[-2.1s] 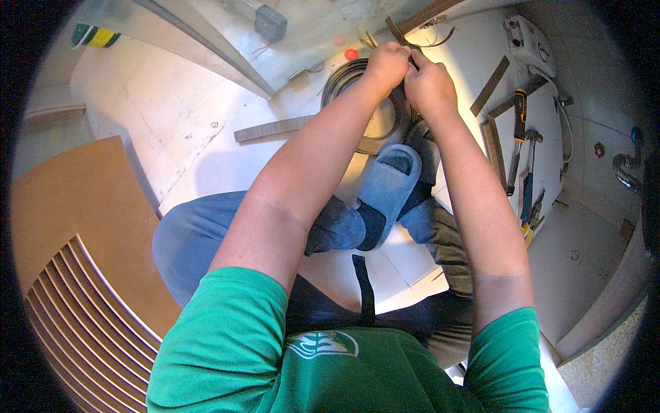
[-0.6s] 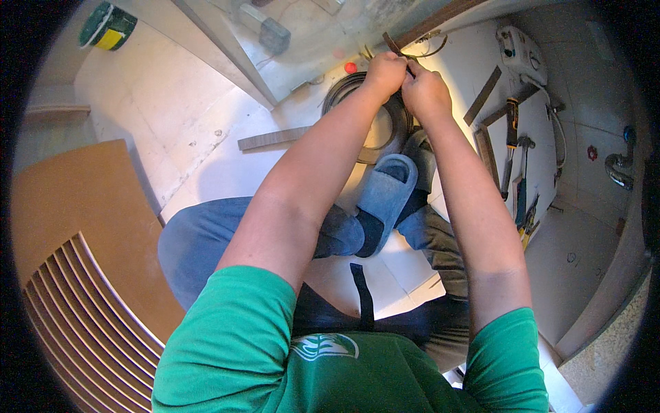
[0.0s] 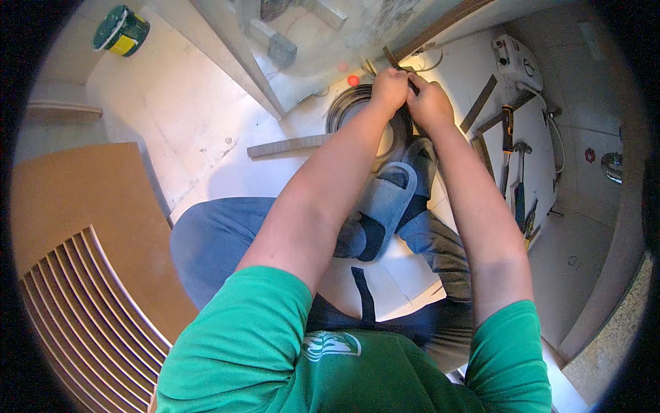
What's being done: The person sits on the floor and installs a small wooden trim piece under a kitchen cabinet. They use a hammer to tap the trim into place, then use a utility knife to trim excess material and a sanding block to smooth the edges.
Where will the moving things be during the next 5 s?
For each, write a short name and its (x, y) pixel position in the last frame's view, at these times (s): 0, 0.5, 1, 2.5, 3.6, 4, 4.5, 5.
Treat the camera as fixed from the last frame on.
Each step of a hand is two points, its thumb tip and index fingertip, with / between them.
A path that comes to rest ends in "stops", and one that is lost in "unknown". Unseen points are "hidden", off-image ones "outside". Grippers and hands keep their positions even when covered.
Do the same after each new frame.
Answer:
flat dark metal blade: (414, 87) (411, 86) (411, 85) (413, 82) (418, 179) (417, 214) stops
long brown edge trim strip: (392, 59) (391, 59) (393, 59) (392, 57) (440, 143) stops
thin curled trim offcut: (431, 66) (431, 66) (431, 66) (431, 66) (430, 58) (424, 89) hidden hidden
left hand: (403, 74)/(403, 80) (401, 76)/(401, 81) (402, 75)/(403, 79) (401, 69)/(402, 76) (409, 82)/(404, 75) (407, 83)/(404, 77) (383, 68)/(382, 71) (391, 65)/(389, 67)
right hand: (407, 87)/(410, 75) (406, 86)/(410, 74) (406, 86)/(410, 74) (406, 83)/(410, 71) (425, 190)/(430, 170) (411, 225)/(418, 206) (416, 217)/(424, 200) (414, 218)/(421, 201)

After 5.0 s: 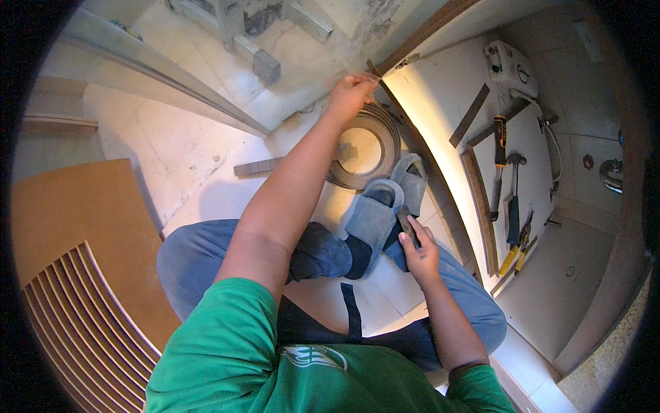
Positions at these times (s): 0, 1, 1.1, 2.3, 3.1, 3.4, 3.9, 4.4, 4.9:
long brown edge trim strip: (429, 155) (429, 155) (429, 155) (431, 157) (423, 143) stops
left hand: (376, 79)/(375, 80) (372, 77)/(374, 82) (373, 78)/(376, 83) (379, 81)/(379, 81) (401, 83)/(392, 85) (402, 79)/(401, 82) (400, 82)/(392, 84) (401, 83)/(392, 85) (386, 83)/(385, 83)

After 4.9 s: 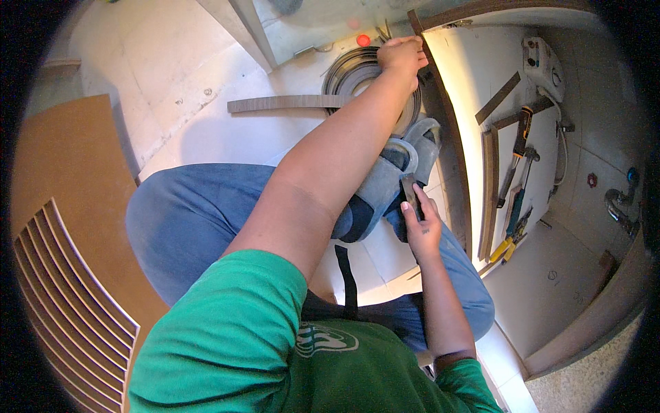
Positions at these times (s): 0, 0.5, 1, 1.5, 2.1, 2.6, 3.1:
flat dark metal blade: (412, 197) (411, 196) (442, 185) (465, 65) (469, 78) stops
long brown edge trim strip: (451, 112) (451, 111) (455, 141) (453, 124) (454, 125) (455, 119) (453, 124)
left hand: (419, 40)/(417, 40) (419, 35)/(416, 40) (412, 34)/(408, 37) (411, 33)/(406, 38) (411, 34)/(403, 29) (410, 28)/(405, 32) (407, 25)/(400, 28)
right hand: (403, 205)/(415, 187) (403, 206)/(414, 187) (429, 192)/(450, 177) (456, 76)/(470, 78) (512, 168)/(513, 168) (506, 158)/(508, 165) (518, 164)/(521, 165)

